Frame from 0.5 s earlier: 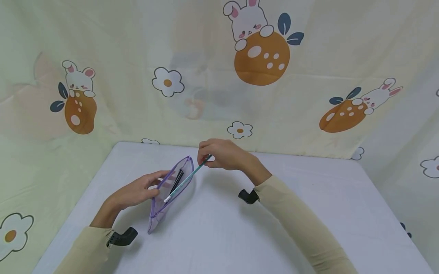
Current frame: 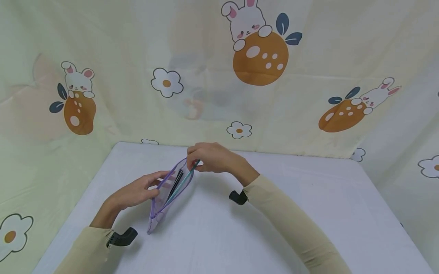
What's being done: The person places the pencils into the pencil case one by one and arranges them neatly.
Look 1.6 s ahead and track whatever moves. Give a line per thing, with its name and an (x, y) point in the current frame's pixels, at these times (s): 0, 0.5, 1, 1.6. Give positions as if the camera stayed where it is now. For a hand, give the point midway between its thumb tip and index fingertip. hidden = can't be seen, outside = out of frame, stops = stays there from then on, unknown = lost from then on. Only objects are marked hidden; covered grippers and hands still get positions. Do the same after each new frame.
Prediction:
teal pencil: (182, 183) (175, 187) (173, 190) (173, 190)
right hand: (201, 171) (192, 177) (193, 176) (206, 171)

